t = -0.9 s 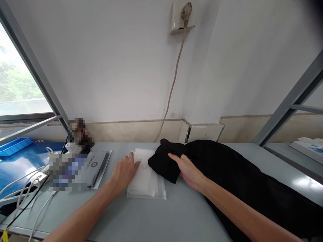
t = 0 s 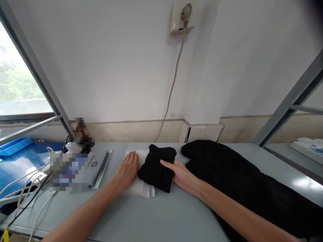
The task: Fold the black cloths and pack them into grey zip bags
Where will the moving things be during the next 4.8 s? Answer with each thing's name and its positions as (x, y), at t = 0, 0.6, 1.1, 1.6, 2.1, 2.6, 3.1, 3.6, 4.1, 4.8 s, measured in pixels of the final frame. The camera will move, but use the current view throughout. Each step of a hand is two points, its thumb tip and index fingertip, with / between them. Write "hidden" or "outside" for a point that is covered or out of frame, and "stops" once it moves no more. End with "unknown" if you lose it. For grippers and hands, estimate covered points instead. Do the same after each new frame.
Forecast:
black cloth balaclava: (157, 167) (158, 169) (158, 169) (158, 168) (163, 165) (165, 168) (166, 167) (164, 168) (160, 160) (163, 165)
frosted zip bag with logo: (136, 175) (138, 173) (138, 173) (138, 173) (134, 171) (135, 170) (130, 173) (124, 169) stops
stack of frosted zip bags: (140, 184) (140, 182) (140, 182) (141, 183) (135, 179) (136, 178) (131, 180) (125, 176) (123, 175) (123, 175)
left hand: (131, 165)/(137, 157) (138, 164)/(138, 161) (139, 164)/(135, 163) (139, 164)/(136, 162) (145, 152)/(155, 161) (150, 168)/(154, 165) (145, 176)/(148, 172) (140, 172)/(148, 170) (142, 168)/(150, 166) (147, 167)/(149, 150)
right hand: (159, 159)/(157, 158) (159, 160)/(156, 159) (159, 160)/(157, 159) (160, 159)/(158, 158) (164, 155)/(163, 154) (164, 155)/(164, 151) (167, 158)/(168, 151) (164, 160)/(164, 151) (160, 168)/(156, 158) (171, 147)/(170, 156)

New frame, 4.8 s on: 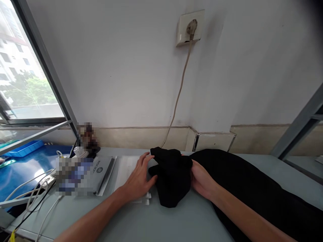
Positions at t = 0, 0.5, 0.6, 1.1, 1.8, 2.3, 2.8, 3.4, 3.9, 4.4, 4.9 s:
black cloth balaclava: (171, 175) (177, 189) (177, 189) (163, 166) (164, 171) (180, 182) (181, 191) (186, 201) (181, 214) (183, 216) (177, 210)
left hand: (154, 176)/(156, 158) (157, 171)/(155, 176) (158, 171)/(156, 175) (156, 171)/(158, 168) (159, 182)/(156, 161) (167, 190)/(156, 194) (170, 200)/(168, 193) (172, 201)/(172, 199) (164, 187)/(162, 181) (167, 190)/(161, 189) (149, 181)/(163, 170)
right hand: (179, 156)/(178, 165) (180, 157)/(177, 164) (173, 165)/(175, 173) (169, 173)/(165, 165) (178, 175)/(174, 176) (189, 150)/(189, 150) (177, 164)/(182, 159) (189, 161)/(184, 160) (180, 179)/(183, 179) (181, 180)/(176, 181) (178, 164)/(184, 175)

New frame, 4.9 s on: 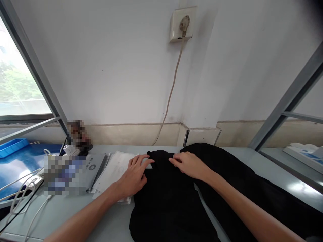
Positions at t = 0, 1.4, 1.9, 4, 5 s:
black cloth balaclava: (168, 200) (165, 190) (161, 190) (239, 188) (239, 188)
left hand: (142, 175)/(155, 164) (147, 172)/(146, 159) (149, 169)/(145, 158) (148, 164)/(146, 157) (110, 156)/(106, 155)
right hand: (169, 157)/(175, 167) (170, 167)/(165, 146) (171, 164)/(175, 162) (246, 160)/(236, 153) (169, 157)/(167, 162)

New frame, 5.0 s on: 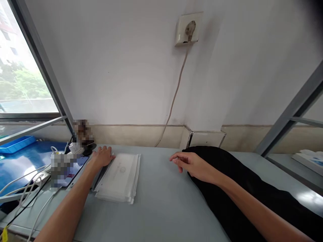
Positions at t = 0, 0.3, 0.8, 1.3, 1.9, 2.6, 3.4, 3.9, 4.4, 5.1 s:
black cloth balaclava: hidden hidden hidden hidden hidden hidden hidden (166, 173) (182, 155) (174, 167)
frosted zip bag with logo: (97, 172) (97, 174) (119, 189) (164, 205) (166, 209) (145, 170) (161, 199) (166, 172) (126, 162) (124, 176)
left hand: (114, 155)/(110, 154) (116, 149)/(111, 152) (138, 145)/(130, 151) (154, 160)/(150, 161) (167, 175)/(158, 185) (133, 141)/(129, 150) (155, 158)/(153, 165) (159, 164)/(160, 169) (128, 150)/(125, 150) (125, 161)/(124, 154)
right hand: (172, 159)/(171, 164) (174, 160)/(171, 165) (170, 166)/(169, 173) (164, 190)/(171, 197) (163, 173)/(172, 184) (167, 167)/(177, 177) (163, 199)/(159, 198) (166, 172)/(160, 165) (187, 152)/(182, 147) (175, 157)/(174, 160)

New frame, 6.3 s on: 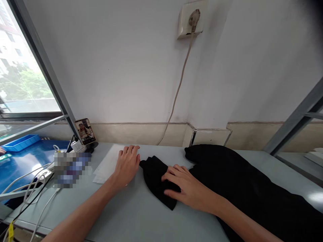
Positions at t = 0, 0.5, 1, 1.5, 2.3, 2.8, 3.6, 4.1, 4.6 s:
black cloth balaclava: (159, 179) (162, 200) (161, 191) (153, 177) (159, 190) (165, 198) (153, 169) (153, 164) (154, 164)
left hand: (138, 154)/(139, 149) (137, 151)/(140, 149) (149, 172)/(152, 173) (154, 185)/(155, 179) (156, 183)/(161, 177) (148, 166)/(148, 165) (160, 191)/(163, 176) (158, 173)/(160, 180) unknown
right hand: (164, 192)/(165, 188) (173, 162)/(173, 166) (168, 182)/(163, 167) (166, 185)/(161, 178) (168, 177)/(163, 179) (169, 179)/(179, 189) (172, 200)/(172, 185) (170, 169)/(174, 174) (177, 170)/(174, 173)

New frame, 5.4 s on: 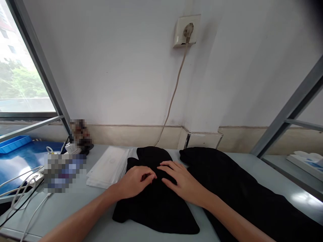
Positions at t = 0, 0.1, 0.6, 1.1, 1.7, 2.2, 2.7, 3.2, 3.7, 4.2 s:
black cloth balaclava: (155, 195) (156, 194) (156, 204) (155, 204) (155, 203) (156, 204) (157, 203) (158, 200) stops
left hand: (154, 176)/(157, 180) (149, 172)/(154, 170) (144, 168)/(152, 162) (144, 167)/(149, 167) (145, 164)/(148, 164) (145, 156)/(146, 155) (138, 150)/(140, 147) (141, 161)/(146, 158) (140, 160)/(141, 160) (148, 172)/(149, 162)
right hand: (163, 178)/(158, 170) (161, 184)/(156, 170) (164, 179)/(158, 169) (164, 182)/(157, 162) (164, 177)/(159, 168) (170, 167)/(170, 160) (175, 160)/(177, 162) (169, 169)/(165, 168) (168, 170)/(165, 166) (172, 170)/(167, 161)

